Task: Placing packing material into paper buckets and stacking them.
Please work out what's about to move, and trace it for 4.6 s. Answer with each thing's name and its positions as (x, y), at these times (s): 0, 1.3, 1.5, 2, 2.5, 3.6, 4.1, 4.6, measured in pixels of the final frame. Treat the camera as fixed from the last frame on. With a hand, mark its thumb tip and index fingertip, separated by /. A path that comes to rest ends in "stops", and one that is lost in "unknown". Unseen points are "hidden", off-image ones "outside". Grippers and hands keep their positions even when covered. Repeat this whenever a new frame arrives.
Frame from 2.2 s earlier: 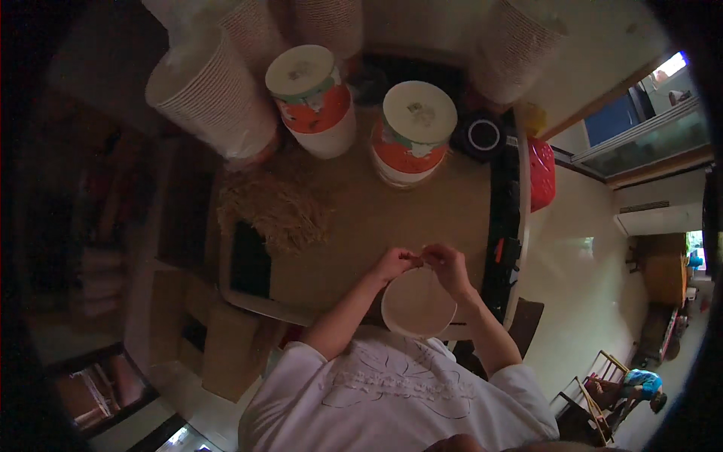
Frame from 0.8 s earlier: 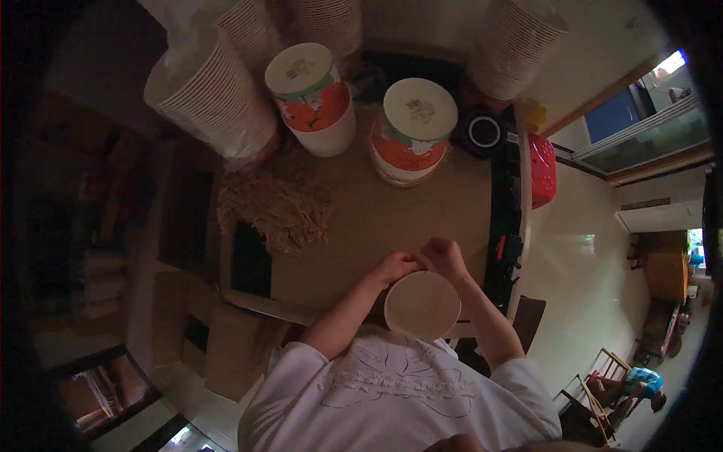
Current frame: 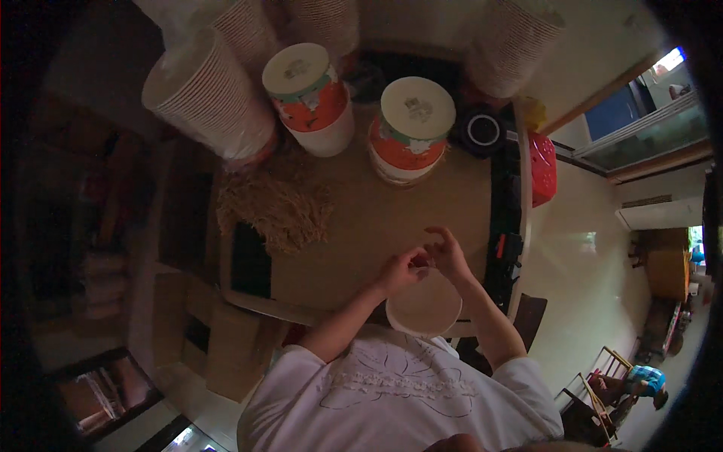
orange and green paper bucket: (425, 302) (422, 304) (422, 305) (422, 304) (427, 302) (417, 285) (417, 280) (487, 182)
piece of brown twine: (426, 259) (425, 264) (425, 265) (419, 271) (420, 272) hidden hidden hidden
left hand: (426, 272)/(427, 260) (421, 268)/(420, 266) (423, 269)/(422, 261) (417, 275)/(412, 271) (419, 291)/(416, 286) (394, 263)/(395, 242) (416, 291)/(420, 283) (432, 279)/(430, 271)
right hand: (427, 248)/(427, 233) (431, 244)/(433, 234) (431, 245)/(434, 235) (431, 263)/(428, 264) (435, 278)/(432, 278) (461, 293)/(462, 282) (458, 289)/(462, 286) (505, 244)/(510, 240)

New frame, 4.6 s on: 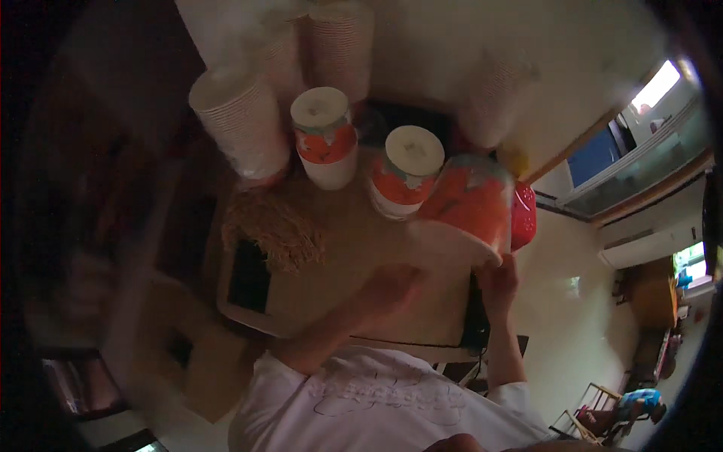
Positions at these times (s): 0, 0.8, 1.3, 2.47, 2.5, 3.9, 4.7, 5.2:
orange and green paper bucket: (465, 211) (427, 125) (431, 128) (409, 159) (406, 160) (420, 163) stops
left hand: (416, 292)/(415, 285) (416, 197)/(420, 183) (420, 205)/(425, 188) (398, 217)/(403, 210) (398, 216)/(403, 208) (372, 217)/(372, 212) (379, 214)/(379, 211) (418, 189)/(424, 168)
right hand: (481, 264)/(485, 260) (450, 157)/(460, 154) (454, 160)/(460, 153) (427, 217)/(424, 201) (423, 216)/(420, 201) (433, 195)/(435, 192) (459, 184)/(457, 182) (440, 198)/(440, 193)

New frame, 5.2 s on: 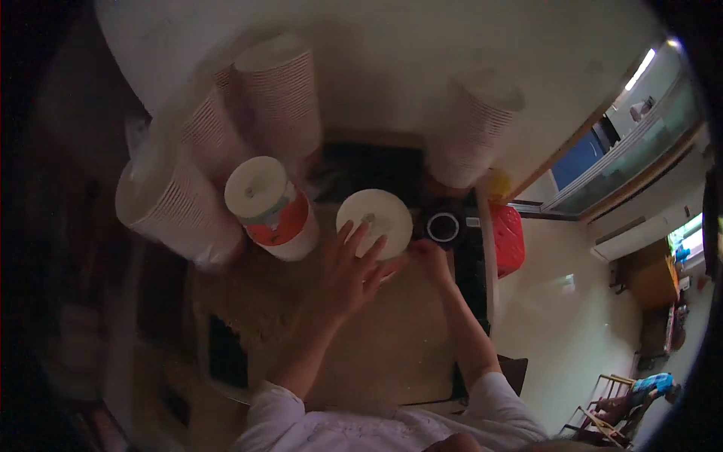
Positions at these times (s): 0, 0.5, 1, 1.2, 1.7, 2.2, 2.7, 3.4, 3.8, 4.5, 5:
left hand: (377, 266)/(380, 243) (358, 263)/(354, 246) (382, 296)/(379, 288) (406, 284)/(401, 270) (408, 271)/(407, 271) (405, 271)/(403, 260) (403, 275)/(395, 254) (408, 290)/(406, 288) (328, 241)/(323, 235) (333, 237)/(332, 239) (331, 244)/(336, 247)
right hand: (411, 253)/(411, 247) (412, 248)/(413, 244) (413, 250)/(415, 251) (415, 253)/(415, 251) (408, 245)/(409, 246) (407, 242)/(411, 242) (405, 242)/(406, 241) (439, 235)/(440, 227) (380, 208)/(380, 195) (353, 291)/(349, 280) (343, 277)/(345, 268)

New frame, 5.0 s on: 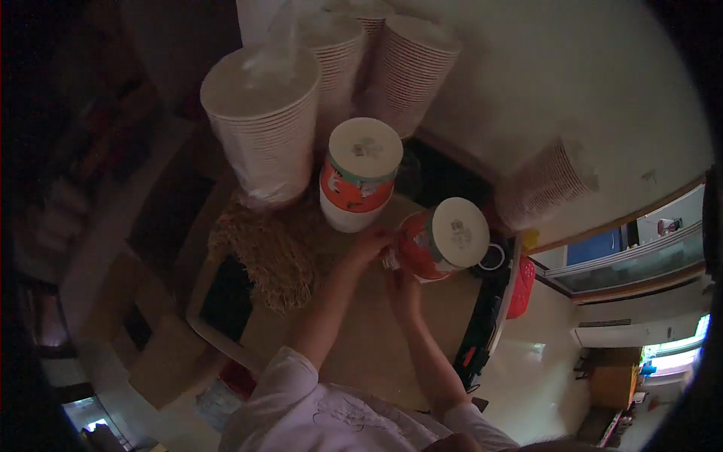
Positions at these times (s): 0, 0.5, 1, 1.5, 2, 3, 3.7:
orange and green paper bucket: (361, 164) (361, 164) (361, 164) (361, 164) (362, 166) (336, 157) (393, 357)
left hand: (393, 238)/(394, 241) (395, 236)/(394, 240) (400, 225)/(392, 225) (359, 229)/(355, 228) (327, 195)/(323, 195) (303, 179)/(309, 179) (352, 325)/(359, 322)
right hand: (391, 272)/(395, 264) (390, 260)/(394, 250) (391, 260)/(390, 256) (392, 261)/(390, 252) (376, 217)/(379, 213) (376, 206)/(377, 201) (415, 365)/(412, 356)

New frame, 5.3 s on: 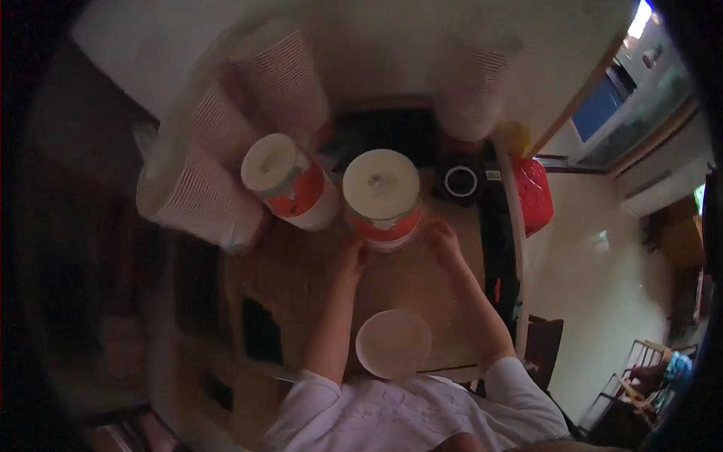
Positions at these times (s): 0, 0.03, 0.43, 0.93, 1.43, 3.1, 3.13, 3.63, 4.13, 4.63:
piece of brown twine: hidden hidden hidden hidden hidden (376, 375) (376, 373) (384, 373) (392, 372) (390, 359)
left hand: (361, 238)/(363, 240) (360, 238)/(361, 239) (346, 231)/(335, 218) (385, 239)/(387, 210) (344, 336)/(340, 327) (379, 385)/(378, 383) (376, 385)/(374, 384) (358, 382)/(356, 382) (390, 377)/(391, 370) (386, 362)/(387, 357)
right hand: (432, 225)/(433, 222) (428, 226)/(428, 223) (406, 237)/(405, 236) (416, 267)/(416, 265) (431, 325)/(432, 316) (377, 367)/(371, 369) (380, 360)/(374, 362) (446, 343)/(445, 336) (399, 382)/(396, 372) (391, 367)/(388, 358)

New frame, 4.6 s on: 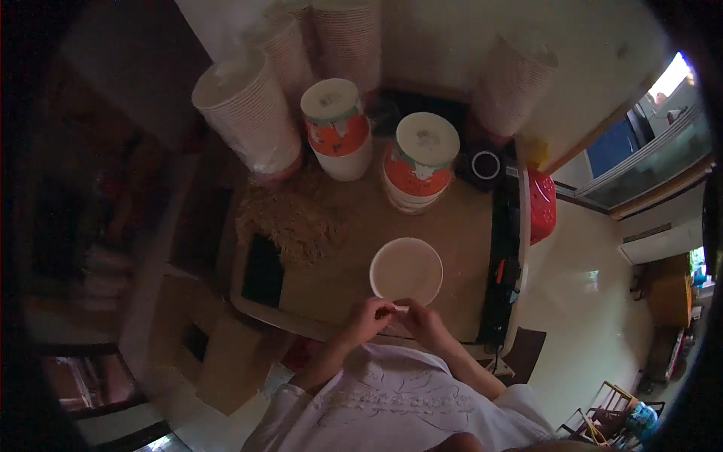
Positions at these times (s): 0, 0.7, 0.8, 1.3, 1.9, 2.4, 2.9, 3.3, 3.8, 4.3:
orange and green paper bucket: (406, 272) (406, 272) (406, 272) (407, 285) (417, 308) (416, 309) (419, 306) stops
piece of brown twine: (396, 311) (388, 294) (387, 291) (396, 286) (386, 297) (384, 296) (387, 292) (392, 298) stops
left hand: (390, 316)/(392, 311) (380, 291)/(378, 289) (378, 287)/(378, 284) (374, 280)/(374, 266) (382, 298)/(384, 284) (381, 297)/(384, 284) (384, 293)/(384, 281) (389, 300)/(389, 296) (389, 295)/(384, 299) (389, 294)/(384, 304)
right hand: (398, 317)/(396, 308) (391, 290)/(390, 288) (392, 290)/(392, 287) (400, 280)/(401, 280) (393, 296)/(392, 293) (390, 295)/(390, 294) (393, 296)/(392, 294) (397, 302)/(394, 306) stops

